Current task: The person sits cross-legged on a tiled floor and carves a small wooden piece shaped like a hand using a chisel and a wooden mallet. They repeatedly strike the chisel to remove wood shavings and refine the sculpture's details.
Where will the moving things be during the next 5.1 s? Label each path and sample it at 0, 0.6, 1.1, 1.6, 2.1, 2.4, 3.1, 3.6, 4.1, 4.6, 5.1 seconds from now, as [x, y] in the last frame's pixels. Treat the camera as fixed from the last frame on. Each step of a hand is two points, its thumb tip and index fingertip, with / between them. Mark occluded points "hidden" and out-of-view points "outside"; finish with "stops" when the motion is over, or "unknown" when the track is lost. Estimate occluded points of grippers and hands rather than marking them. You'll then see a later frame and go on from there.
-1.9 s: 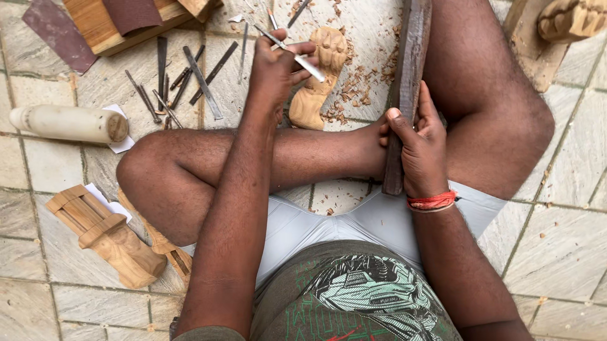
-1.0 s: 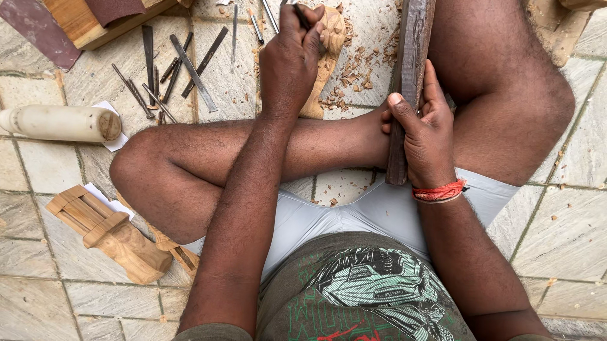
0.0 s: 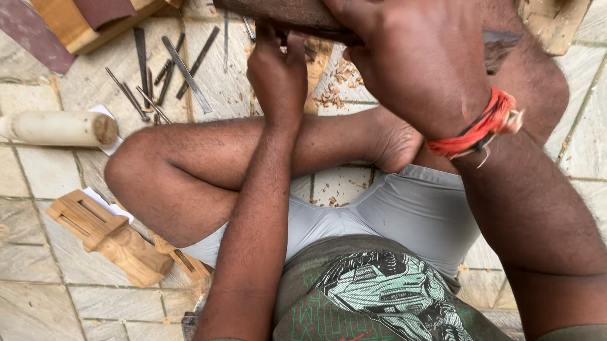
dark wooden mallet stick: [351, 21] [391, 36] [467, 50] [463, 34] [467, 65] [456, 57] [417, 74] [415, 101] [420, 107] [442, 83] [426, 87]
narrow steel chisel: [305, 49] [256, 25] [385, 49] [299, 70] [289, 71] [287, 69] [295, 70] [306, 64] [307, 59] [297, 64] [321, 16]
left hand: [295, 27]/[285, 24] [271, 19]/[270, 7] [410, 49]/[408, 40] [402, 39]/[398, 55] [387, 27]/[391, 46] [389, 25]/[391, 46] [397, 28]/[400, 51] [406, 43]/[403, 60] [403, 62]/[392, 77] [395, 40]/[385, 66] [342, 26]/[337, 24]
right hand: [355, 42]/[336, 6] [383, 87]/outside [468, 73]/[453, 63] [455, 70]/[450, 57] [433, 109]/[468, 74] [421, 108]/[461, 63] [394, 120]/[440, 71] [399, 127]/[425, 89] [408, 134]/[435, 92] [408, 134]/[459, 88] [400, 126]/[438, 79]

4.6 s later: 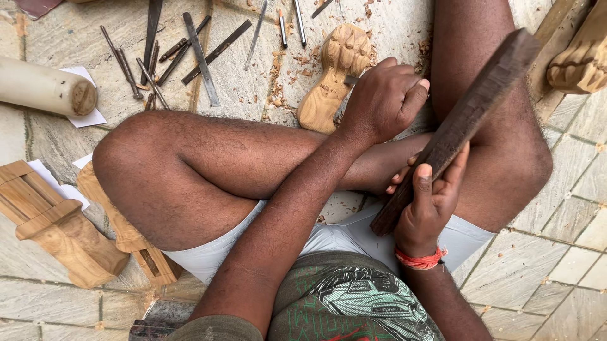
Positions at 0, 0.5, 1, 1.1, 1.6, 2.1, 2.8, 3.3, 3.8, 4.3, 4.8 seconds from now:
dark wooden mallet stick: [457, 131] [441, 130] [417, 137] [419, 136] [411, 71] [409, 77] [420, 125] [422, 132] [413, 123] [414, 110] [415, 105]
narrow steel chisel: [352, 81] [400, 46] [381, 62] [383, 64] hidden hidden [271, 49] [245, 72] stops
wide flat steel chisel: [201, 59] [201, 59] [201, 59] [201, 59] [201, 59] [201, 59] [201, 59] [201, 59] [212, 78] [289, 49] [351, 22]
left hand: [419, 85]/[403, 105] [376, 60]/[369, 57] [340, 50]/[334, 43] [340, 51]/[335, 45] [329, 54]/[324, 50] [315, 45]/[315, 45] [264, 48]/[252, 33] [191, 40]/[190, 44] [218, 89]/[194, 75] [282, 62]/[269, 37] [342, 22]/[332, 9]
right hand: [423, 166]/[465, 137] [416, 159]/[447, 127] [402, 158]/[428, 124] [402, 161]/[430, 125] [385, 86]/[391, 25] [384, 81]/[376, 30] [405, 145]/[409, 112] [409, 145]/[410, 114] [401, 137]/[405, 105] [405, 128]/[410, 96] [412, 122]/[415, 87]

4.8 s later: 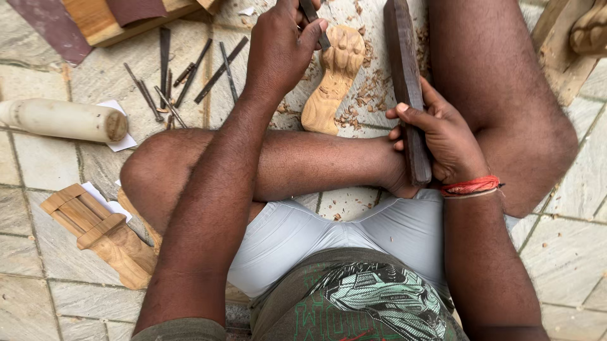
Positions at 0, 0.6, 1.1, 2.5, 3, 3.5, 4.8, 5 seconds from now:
dark wooden mallet stick: [408, 90] [432, 40] [447, 36] [421, 49] [423, 51] [437, 59] [448, 32] [450, 27]
wide flat steel chisel: [314, 21] [328, 33] [324, 39] hidden hidden [317, 41] [310, 47] [309, 47]
left hand: [322, 23]/[311, 12] [331, 26]/[317, 28] [332, 32]/[321, 28] [341, 45]/[331, 29] [337, 44]/[334, 33] [317, 25]/[318, 31] unknown
right hand: [403, 108]/[408, 73] [415, 76]/[440, 25] [423, 58]/[438, 33] [414, 75]/[431, 47] [422, 77]/[436, 50] [417, 82]/[444, 24] [422, 37]/[423, 27] [422, 34]/[420, 28]

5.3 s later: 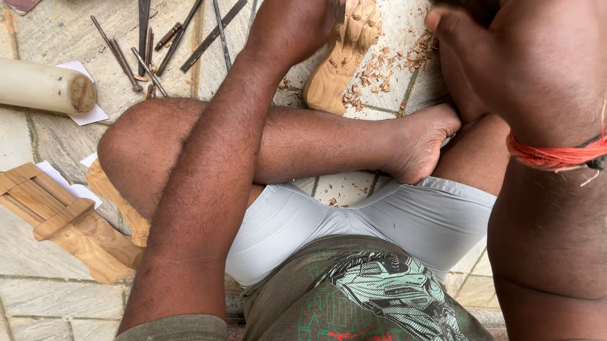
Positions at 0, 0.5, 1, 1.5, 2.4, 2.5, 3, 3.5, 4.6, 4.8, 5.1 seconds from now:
dark wooden mallet stick: [469, 9] [497, 13] [450, 26] [434, 25] [449, 28] [465, 29] [461, 27] [429, 86] [429, 65] [430, 62] [430, 60]
wide flat steel chisel: [340, 12] [339, 14] hidden hidden hidden hidden hidden [333, 14] outside outside [386, 13]
left hand: [326, 2]/outside [323, 10]/[328, 3] [326, 17]/[330, 4] [329, 16]/[335, 2] [334, 17]/[344, 4] [333, 20]/[343, 7] [344, 16]/[343, 6] [335, 9]/[326, 2] outside [361, 2]/outside [369, 6]/[377, 2]
right hand: [467, 17]/[468, 12] [463, 34]/[469, 30] [437, 52]/[462, 26] [440, 67]/[464, 14] [444, 59]/[471, 20] [448, 56]/[473, 22] [459, 52]/[477, 14] [416, 121]/[424, 82] [419, 80]/[421, 55] [420, 79]/[426, 51] [420, 78]/[428, 46]

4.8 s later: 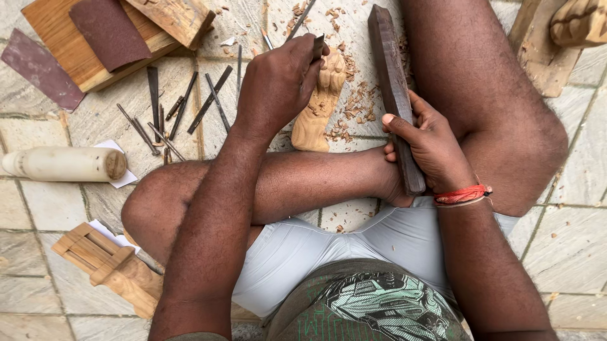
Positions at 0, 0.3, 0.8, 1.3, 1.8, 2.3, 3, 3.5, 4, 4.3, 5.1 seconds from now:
dark wooden mallet stick: [396, 99] [396, 98] [395, 98] [384, 84] [383, 87] [385, 84] [387, 88] [383, 85] [384, 85] [385, 86] [372, 36]
wide flat steel chisel: [318, 47] [347, 67] [288, 32] [302, 51] [306, 60] [294, 97] [305, 44] [239, 94] [256, 91] [256, 100] [270, 83]
left hand: [321, 64]/[316, 48] [330, 65]/[336, 61] [301, 41]/[296, 25] [310, 59]/[306, 43] [312, 63]/[314, 54] [315, 110]/[310, 103] [312, 50]/[309, 41] [240, 107]/[239, 105] [257, 107]/[254, 105] [263, 111]/[252, 114] [276, 91]/[268, 87]
right hand: [386, 118]/[394, 89] [386, 117]/[395, 85] [387, 116]/[390, 88] [381, 116]/[385, 82] [377, 107]/[381, 83] [376, 105]/[381, 79] [375, 105]/[383, 78] [373, 106]/[377, 81] [372, 106]/[379, 79] [373, 106]/[380, 81] [367, 63]/[392, 29]

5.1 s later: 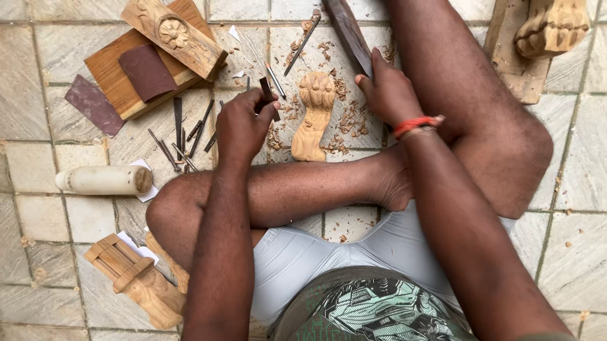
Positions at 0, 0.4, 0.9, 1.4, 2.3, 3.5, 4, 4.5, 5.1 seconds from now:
dark wooden mallet stick: [358, 52] [352, 48] [353, 51] [364, 60] [350, 55] [346, 54] [354, 69] [375, 69] [255, 75]
wide flat steel chisel: [269, 98] [259, 95] [262, 104] [266, 129] [253, 102] [266, 75] [272, 76] [270, 93] hidden
left hand: [275, 104]/[269, 102] [266, 98]/[260, 93] [269, 113]/[255, 109] [322, 144]/[301, 127] [260, 125]/[242, 127] [283, 88]/[277, 73] [289, 82]/[281, 74] [285, 91]/[280, 90] [291, 108]/[281, 102]
right hand: [356, 76]/[376, 44] [357, 84]/[375, 54] [358, 92]/[377, 59] [362, 110]/[386, 66] [359, 105]/[373, 69] [360, 112]/[371, 66] [349, 98]/[362, 74] [367, 80]/[388, 45] [325, 93]/[297, 56]

